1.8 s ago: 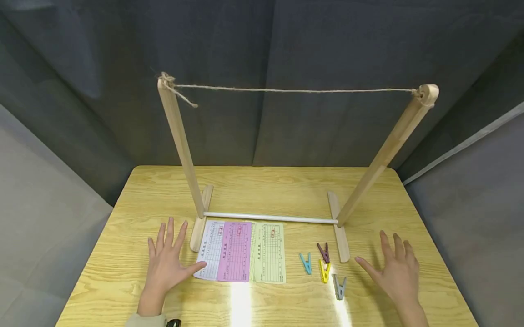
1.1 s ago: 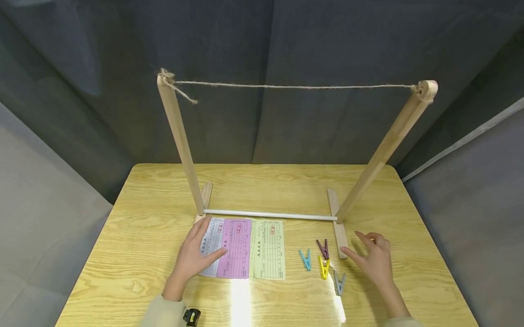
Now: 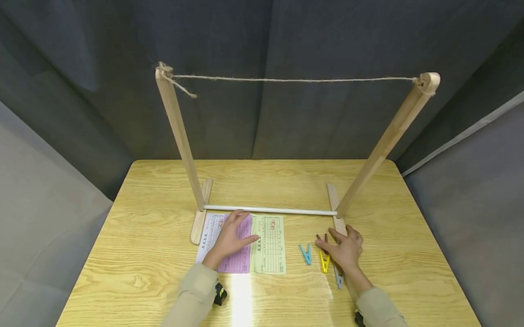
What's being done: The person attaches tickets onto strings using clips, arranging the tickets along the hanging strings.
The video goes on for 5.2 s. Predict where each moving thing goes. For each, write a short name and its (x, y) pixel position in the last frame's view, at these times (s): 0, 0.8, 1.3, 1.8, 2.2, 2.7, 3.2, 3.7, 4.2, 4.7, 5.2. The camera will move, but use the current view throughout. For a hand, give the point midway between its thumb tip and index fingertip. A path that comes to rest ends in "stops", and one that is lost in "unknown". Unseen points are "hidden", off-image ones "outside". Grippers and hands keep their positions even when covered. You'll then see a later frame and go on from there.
light green paper ticket: (269, 244) (269, 244) (269, 244) (268, 243) (267, 242) (268, 240) (274, 250) (277, 253) (279, 254) (286, 250) (283, 246)
purple clothespin: (323, 244) (323, 244) (324, 243) (329, 237) (332, 235) (334, 233) (334, 231) (335, 231) (334, 229) (334, 227) (334, 224)
left hand: (262, 222) (270, 219) (269, 223) (270, 225) (269, 225) (270, 222) (269, 220) (285, 223) stops
right hand: (331, 232) (329, 235) (330, 236) (335, 233) (337, 233) (337, 231) (338, 229) (340, 230) (339, 228) (339, 223) (341, 218)

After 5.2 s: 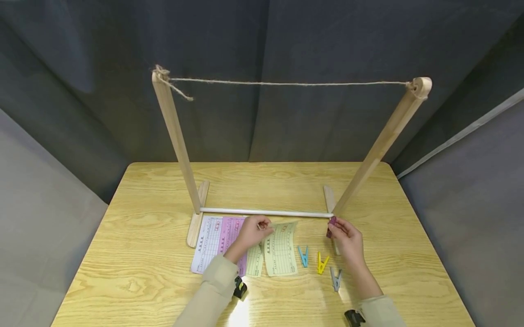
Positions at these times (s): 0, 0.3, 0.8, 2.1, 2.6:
light green paper ticket: (280, 249) (278, 250) (273, 238) (250, 200) (240, 181)
purple clothespin: (331, 226) (329, 223) (329, 217) (325, 189) (320, 175)
left hand: (280, 227) (279, 228) (273, 221) (245, 187) (232, 168)
right hand: (337, 220) (335, 217) (332, 212) (331, 187) (326, 172)

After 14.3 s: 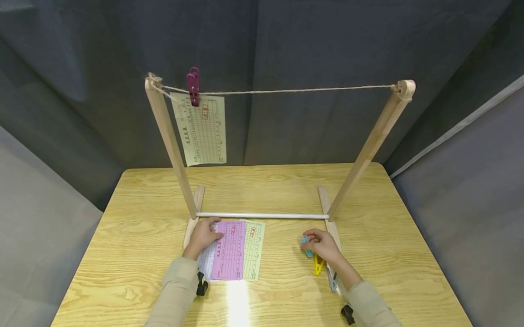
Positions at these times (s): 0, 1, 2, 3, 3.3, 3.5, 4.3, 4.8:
pink paper ticket: (228, 250) (227, 249) (231, 243) (237, 235) (241, 228) (244, 224) (254, 196) (253, 178)
light blue clothespin: (307, 246) (307, 245) (309, 240) (309, 233) (310, 227) (310, 222) (308, 198) (308, 181)
left hand: (231, 225) (229, 228) (233, 220) (235, 211) (237, 205) (239, 200) (246, 175) (242, 154)
right hand: (309, 237) (310, 235) (312, 229) (312, 222) (314, 216) (314, 212) (313, 190) (313, 173)

